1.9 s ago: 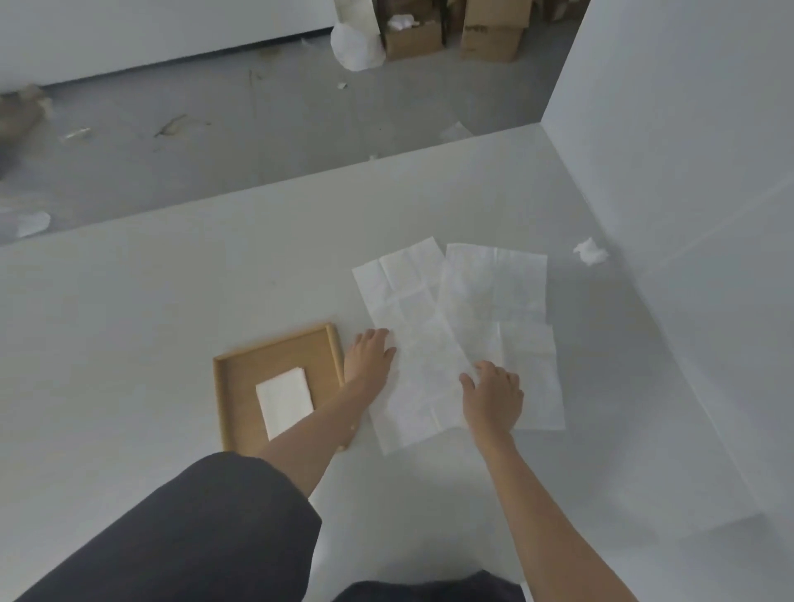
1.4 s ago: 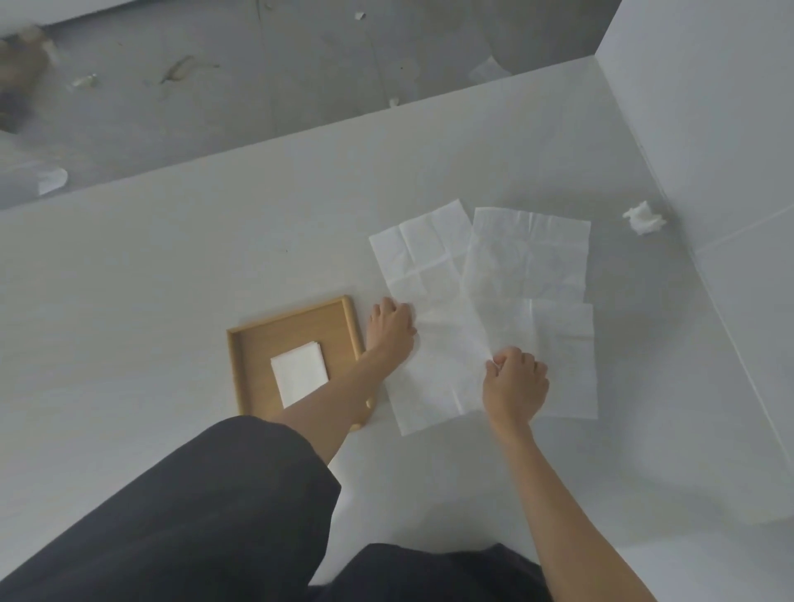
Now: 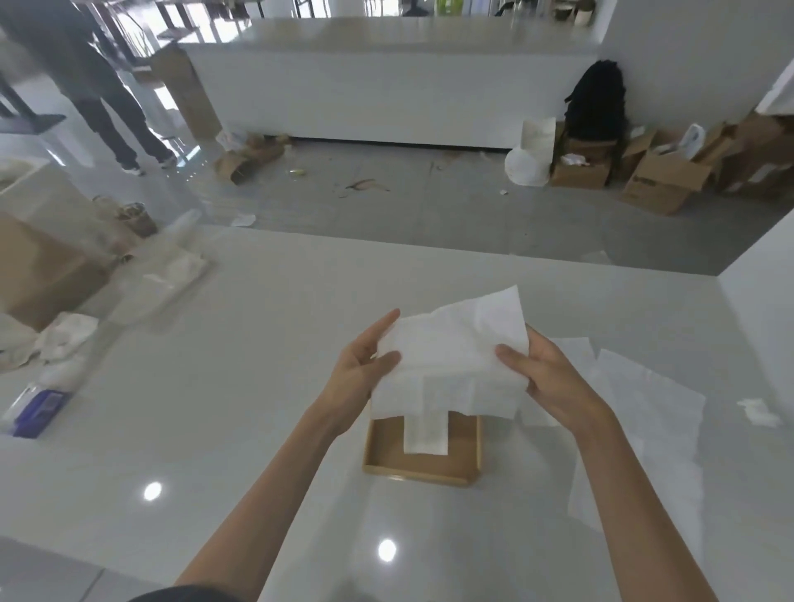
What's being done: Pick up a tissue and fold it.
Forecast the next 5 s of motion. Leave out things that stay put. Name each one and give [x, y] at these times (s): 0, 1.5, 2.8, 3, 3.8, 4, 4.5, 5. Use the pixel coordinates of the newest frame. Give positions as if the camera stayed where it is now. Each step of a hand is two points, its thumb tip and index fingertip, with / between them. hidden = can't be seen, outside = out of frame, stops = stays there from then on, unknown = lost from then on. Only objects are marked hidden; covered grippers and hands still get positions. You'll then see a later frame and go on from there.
white paper tissue: [452, 357] [530, 285] [481, 274] [478, 264] [463, 256] [463, 252] [474, 255] [445, 257]
left hand: [400, 356]/[400, 316] [467, 286]/[479, 270] [393, 265]/[420, 262] [408, 242]/[424, 238] [398, 232]/[415, 227] [386, 273]/[398, 249] [452, 246]/[455, 266] [423, 234]/[441, 252]
right hand: [497, 347]/[488, 323] [490, 248]/[482, 260] [529, 263]/[522, 264] [539, 251]/[530, 228] [537, 231]/[525, 225] [482, 218]/[473, 179] [469, 140]/[462, 132] [481, 236]/[478, 228]

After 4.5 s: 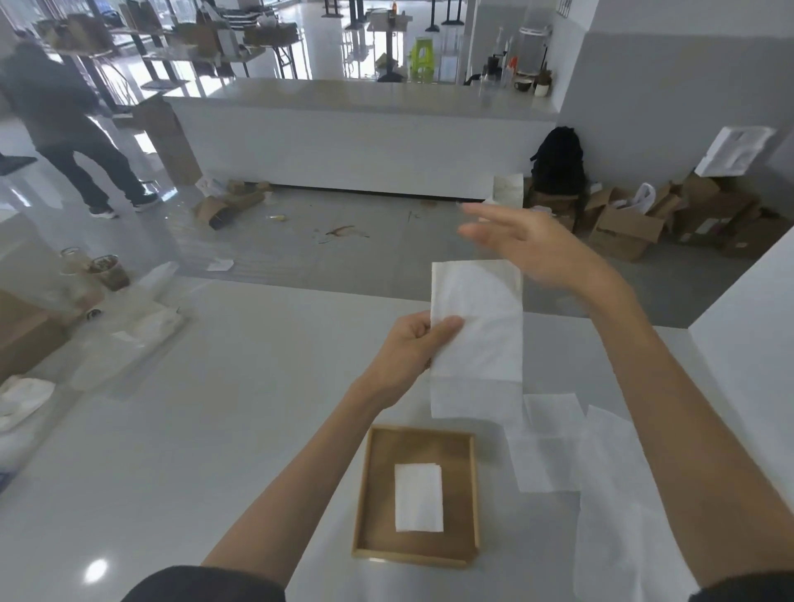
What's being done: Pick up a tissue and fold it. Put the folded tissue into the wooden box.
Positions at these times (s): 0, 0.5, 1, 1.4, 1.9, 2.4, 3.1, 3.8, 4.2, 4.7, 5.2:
white paper tissue: [478, 339] [446, 337] [447, 333] [446, 337] [446, 330] [455, 325] [464, 328] [460, 349] [443, 355] [425, 464] [422, 497]
left hand: [453, 324]/[458, 347] [423, 311]/[441, 329] [422, 318]/[408, 296] [419, 311]/[421, 306] [416, 300]/[417, 298] [435, 341]/[438, 312] [434, 320]/[436, 328] [441, 347]/[423, 320] [419, 362]/[428, 335] [407, 492]/[408, 441] [402, 524]/[406, 470]
right hand: [470, 228]/[460, 216] [480, 313]/[475, 303] [484, 316]/[486, 291] [480, 311]/[479, 298] [470, 328]/[478, 293] [475, 340]/[474, 315] [496, 309]/[487, 308] [473, 337]/[460, 331] [460, 365]/[455, 335] [443, 487]/[431, 453] [434, 516]/[429, 482]

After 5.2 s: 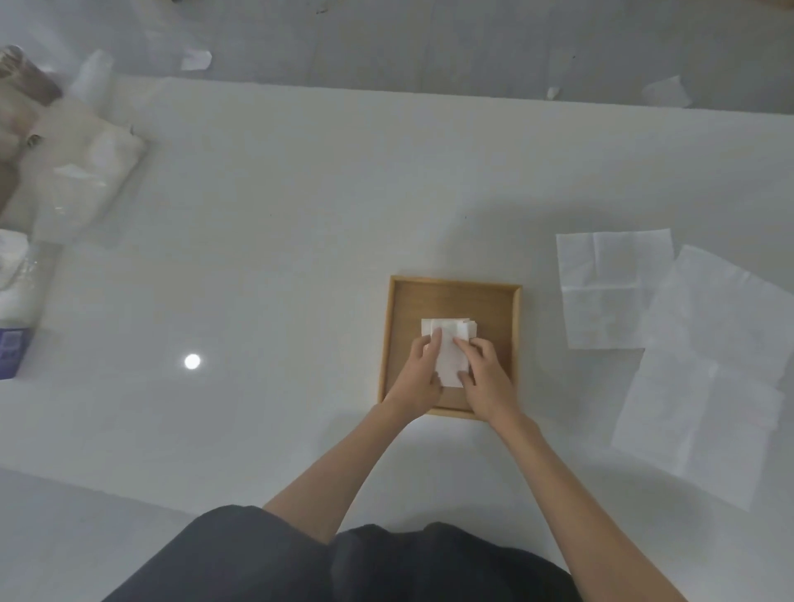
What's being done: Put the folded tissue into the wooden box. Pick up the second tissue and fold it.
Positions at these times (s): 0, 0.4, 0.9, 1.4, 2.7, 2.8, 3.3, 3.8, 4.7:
white paper tissue: [614, 289] [614, 289] [614, 289] [618, 287] [479, 224] [462, 208] [527, 267] [568, 202] [621, 300]
left hand: [428, 381]/[434, 328] [431, 372]/[432, 330] [555, 273]/[556, 272] [618, 251]/[608, 227] [317, 60]/[411, 82] [251, 164]/[400, 176] [402, 183]/[409, 133] [443, 128]/[443, 102] [602, 279]/[578, 292]
right hand: [465, 374]/[460, 339] [465, 370]/[473, 334] [647, 345]/[641, 348] [641, 336]/[618, 349] [573, 173]/[546, 181] [540, 131]/[530, 170] [645, 211]/[738, 29] [727, 129]/[726, 111] [631, 143]/[599, 150]

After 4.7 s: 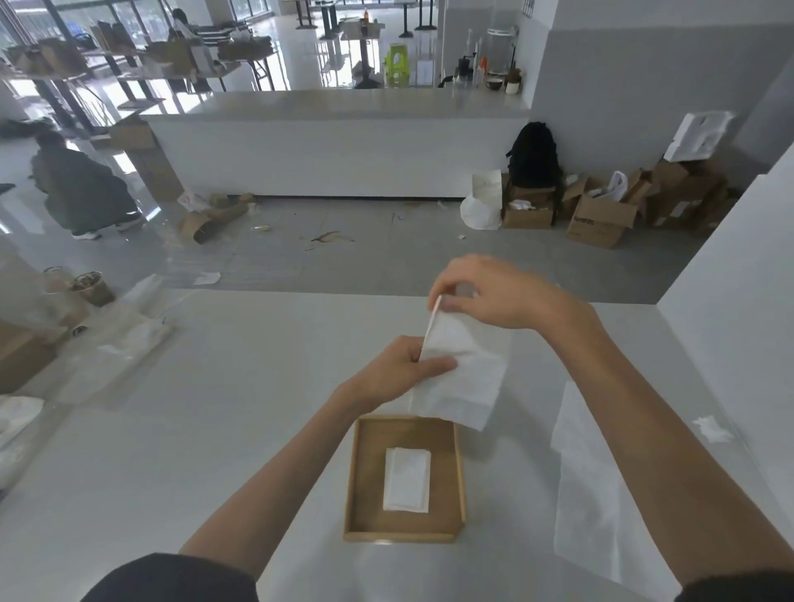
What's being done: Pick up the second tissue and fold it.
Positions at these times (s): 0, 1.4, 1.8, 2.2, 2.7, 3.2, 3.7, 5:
white paper tissue: [462, 367] [416, 332] [420, 317] [422, 312] [422, 309] [422, 304] [432, 309] [404, 453]
left hand: [453, 360]/[450, 372] [391, 308]/[395, 303] [391, 286]/[395, 291] [409, 323]/[403, 287] [405, 326]/[407, 297] [390, 308]/[394, 303] [416, 369]/[421, 327] [387, 479]/[395, 435]
right hand: [440, 302]/[431, 305] [443, 308]/[442, 296] [441, 303]/[445, 274] [444, 307]/[442, 280] [445, 313]/[439, 302] [451, 304]/[443, 295] [448, 291]/[445, 259] [417, 478]/[411, 433]

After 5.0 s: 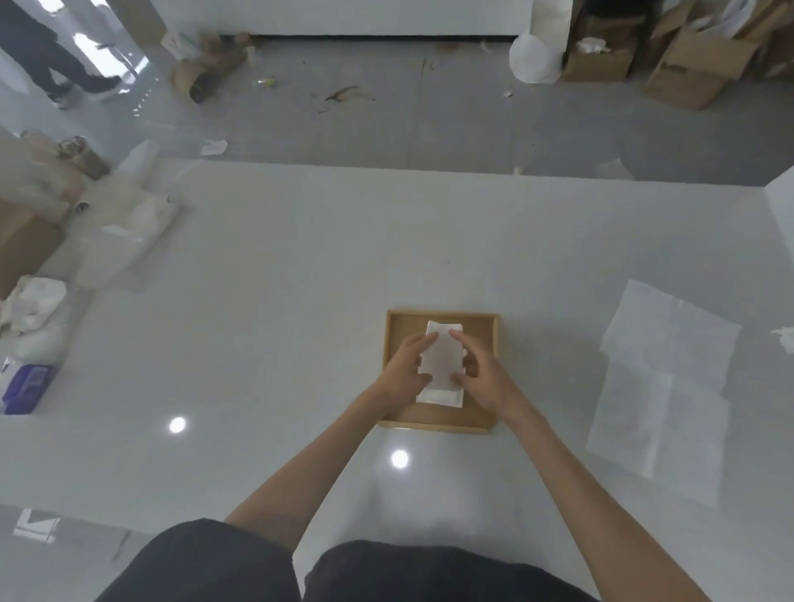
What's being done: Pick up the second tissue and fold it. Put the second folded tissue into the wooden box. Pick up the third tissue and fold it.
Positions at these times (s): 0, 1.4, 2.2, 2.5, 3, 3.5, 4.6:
white paper tissue: [443, 356] [440, 371] stops
white paper tissue: [659, 431] [659, 431] [689, 431] [684, 429] [700, 426] [658, 411] [468, 319]
left hand: [424, 381]/[433, 336] [425, 372]/[414, 343] [622, 396]/[598, 384] [614, 407]/[592, 396] [610, 416]/[609, 418] [495, 328]/[486, 305] [415, 290]/[378, 234]
right hand: [456, 381]/[451, 335] [454, 369]/[460, 347] [722, 485]/[732, 485] [708, 473]/[714, 474] [735, 412]/[741, 394] [592, 327]/[548, 299] [539, 286]/[534, 271]

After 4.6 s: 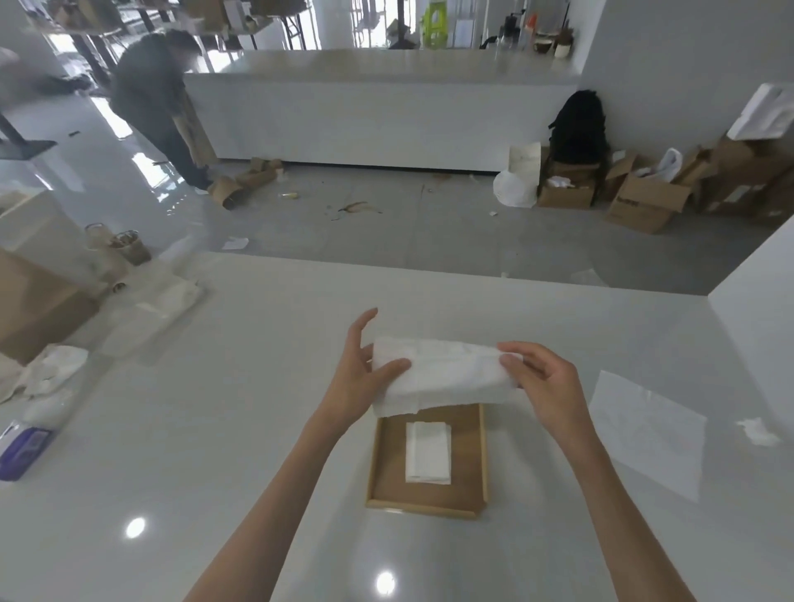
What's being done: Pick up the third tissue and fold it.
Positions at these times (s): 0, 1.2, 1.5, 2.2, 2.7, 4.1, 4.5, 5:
white paper tissue: [444, 374] [506, 370] [481, 372] [462, 374] [469, 366] [471, 331] [459, 341] [450, 373]
left hand: [406, 358]/[379, 313] [488, 367]/[492, 370] [467, 358]/[470, 340] [432, 348]/[435, 332] [432, 319]/[432, 307] [434, 345]/[442, 323] [410, 368]/[428, 326] [440, 365]/[447, 352]
right hand: [505, 359]/[500, 347] [482, 296]/[471, 294] [509, 330]/[520, 287] [496, 346]/[497, 331] [493, 342]/[506, 294] [508, 343]/[494, 329] [483, 336]/[498, 305] [458, 328]/[444, 281]

